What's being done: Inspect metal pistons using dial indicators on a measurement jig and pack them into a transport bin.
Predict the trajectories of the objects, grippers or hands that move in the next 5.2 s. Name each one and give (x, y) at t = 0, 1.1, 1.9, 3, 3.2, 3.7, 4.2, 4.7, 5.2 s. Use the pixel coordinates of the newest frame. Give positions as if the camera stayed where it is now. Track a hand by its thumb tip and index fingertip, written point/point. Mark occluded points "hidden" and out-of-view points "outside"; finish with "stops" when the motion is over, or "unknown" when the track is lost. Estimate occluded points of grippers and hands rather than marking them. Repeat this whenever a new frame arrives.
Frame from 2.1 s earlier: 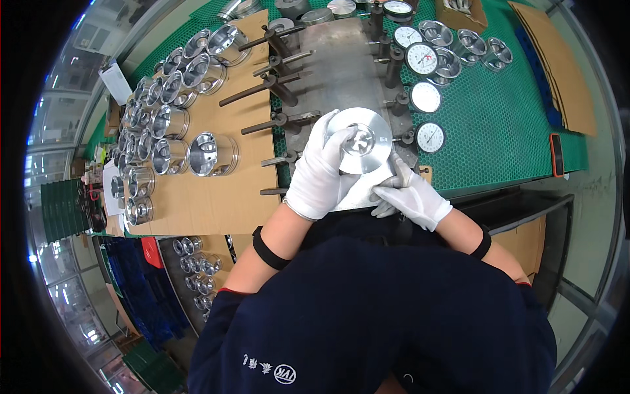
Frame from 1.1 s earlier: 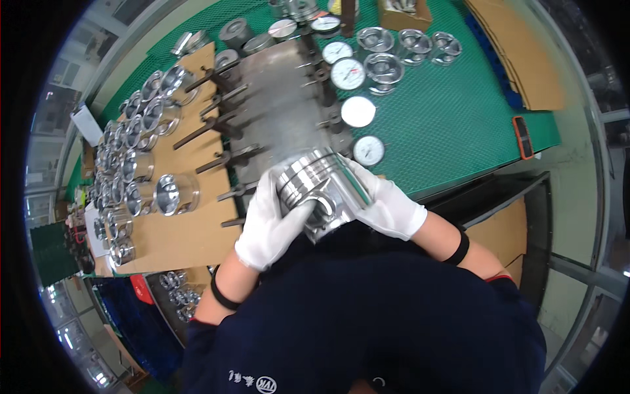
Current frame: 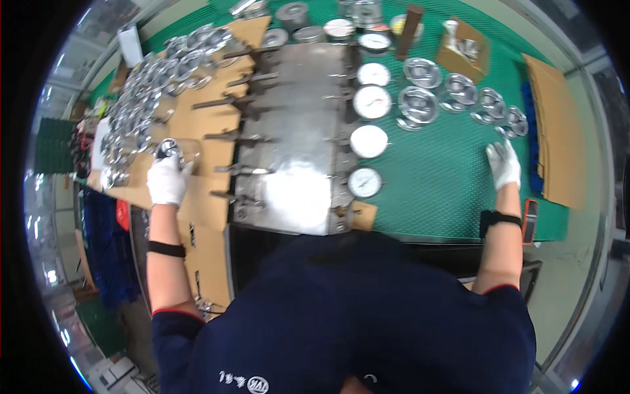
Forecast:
shiny metal piston: (177, 156) (276, 191) (292, 170) (517, 155) (505, 147) (508, 156) stops
shiny metal piston: (150, 136) (150, 136) (150, 136) (150, 136) (150, 136) (151, 131) (176, 165) (286, 200) (302, 172)
left hand: (186, 165)/(175, 162) (289, 214)/(284, 175) (295, 195)/(292, 155) (271, 230)/(272, 218) (269, 235)/(269, 224) (169, 139)/(152, 131) (163, 149)/(173, 154) (259, 216)/(258, 178) (295, 201)/(296, 161)
right hand: (508, 140)/(503, 140) (305, 217)/(314, 163) (314, 214)/(342, 180) (527, 164)/(527, 156) (516, 148)/(513, 148) (509, 198)/(511, 192) (382, 205)/(395, 180) (292, 223)/(292, 155) (309, 220)/(336, 187)

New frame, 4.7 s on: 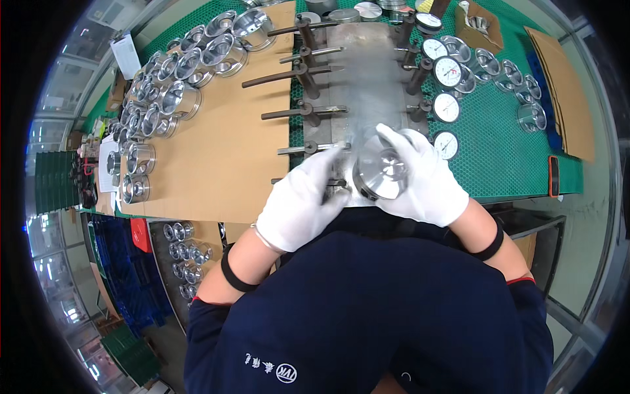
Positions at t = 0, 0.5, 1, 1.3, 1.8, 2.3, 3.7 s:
shiny metal piston: (381, 169) (378, 144) (376, 141) (376, 141) (497, 155) (509, 108) (514, 104)
shiny metal piston: (157, 123) (157, 123) (157, 123) (157, 123) (157, 123) (157, 123) (228, 200)
shiny metal piston: (180, 99) (180, 99) (180, 99) (180, 99) (180, 99) (180, 99) (199, 159)
left hand: (345, 194)/(339, 153) (374, 175)/(378, 131) (373, 172)/(379, 125) (376, 172)/(379, 125) (410, 183)/(422, 130) (302, 183)/(294, 163) (211, 197)/(209, 161)
right hand: (383, 195)/(386, 121) (393, 191)/(402, 159) (391, 190)/(401, 154) (391, 189)/(402, 155) (508, 152)/(494, 136) (518, 110)/(512, 112) (501, 120)/(497, 106)

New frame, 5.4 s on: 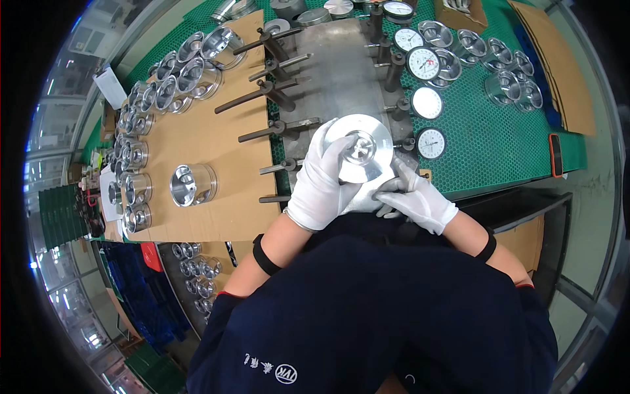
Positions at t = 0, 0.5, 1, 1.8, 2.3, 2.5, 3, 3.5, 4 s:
shiny metal piston: (358, 149) (376, 174) (489, 98) (478, 79) stops
shiny metal piston: (193, 184) (193, 184) (196, 180) (220, 205) (350, 191) (352, 178) (361, 149) (360, 145) (455, 189)
left hand: (364, 178)/(354, 135) (368, 187)/(354, 149) (202, 169)/(173, 161) (189, 198)/(207, 195) (347, 213)/(334, 162) (351, 204)/(344, 160) (361, 180)/(358, 137) (361, 177)/(354, 132) (441, 243)/(447, 163)
right hand: (379, 197)/(389, 158) (390, 197)/(403, 139) (500, 104)/(494, 106) (467, 118)/(459, 99) (356, 211)/(341, 147) (369, 201)/(369, 139) (378, 194)/(393, 157) (373, 191)/(394, 151) (451, 187)/(443, 154)

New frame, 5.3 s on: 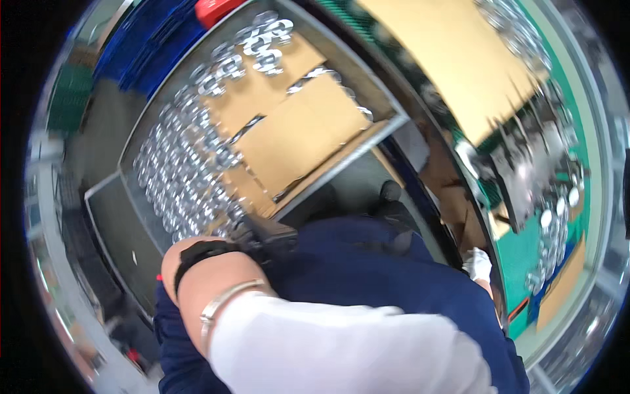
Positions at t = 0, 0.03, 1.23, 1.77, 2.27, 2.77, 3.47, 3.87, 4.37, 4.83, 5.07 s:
bunch of three metal pistons: hidden hidden (274, 52) (276, 55) (288, 81) (312, 22) (498, 49) (496, 44) (497, 59) outside outside
bunch of three metal pistons: hidden hidden (222, 94) (225, 96) (241, 97) (246, 150) (300, 64) outside outside stops
bunch of three metal pistons: hidden hidden hidden hidden hidden hidden hidden hidden hidden (221, 184) (222, 160)
left hand: outside/(468, 372) outside/(438, 381) (211, 90)/(216, 68) (215, 93)/(225, 68) (239, 85)/(238, 83) (248, 133)/(251, 122) (321, 36)/(339, 21) outside (338, 101)/(336, 79) (237, 195)/(236, 174) (235, 168)/(239, 153)
right hand: (484, 251)/(477, 254) (472, 241)/(467, 245) (272, 62)/(268, 56) (276, 59)/(272, 56) (288, 84)/(286, 78) (322, 27)/(329, 14) (493, 42)/(493, 38) (491, 39)/(491, 32) (498, 48)/(495, 37) outside (284, 16)/(270, 2)

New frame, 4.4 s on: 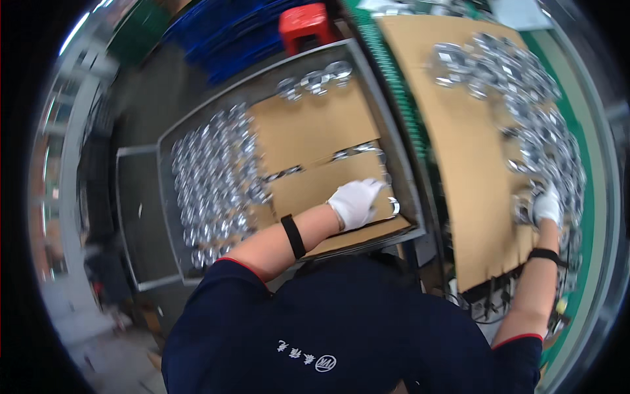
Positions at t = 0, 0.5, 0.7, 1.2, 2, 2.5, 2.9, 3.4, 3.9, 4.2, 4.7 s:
bunch of three metal pistons: (534, 202) (499, 102) stops
bunch of three metal pistons: (314, 82) (314, 82) (314, 82) (331, 82) (301, 94) (308, 94) (311, 98) (348, 193) (478, 232) (483, 237) (501, 230)
bunch of three metal pistons: hidden (246, 213) (254, 190) (259, 179) (258, 166) (283, 191) (291, 197) (276, 201) (203, 193) (223, 201) (433, 153)
left hand: (373, 209)/(380, 186) (256, 231)/(263, 212) (263, 204)/(271, 192) (268, 191)/(277, 180) (265, 166)/(254, 161) (288, 193)/(288, 184) (295, 200)/(297, 192) (283, 203)/(281, 194) (200, 200)/(191, 187) (214, 204)/(215, 183) (442, 168)/(445, 153)
right hand: (540, 192)/(544, 179) (487, 112)/(500, 86) (358, 103)/(351, 77) (345, 78)/(351, 73) (297, 112)/(298, 105) (311, 103)/(303, 89) (313, 103)/(308, 95) (365, 195)/(363, 181) (497, 242)/(515, 217) (496, 234)/(503, 215) (498, 230)/(505, 219)

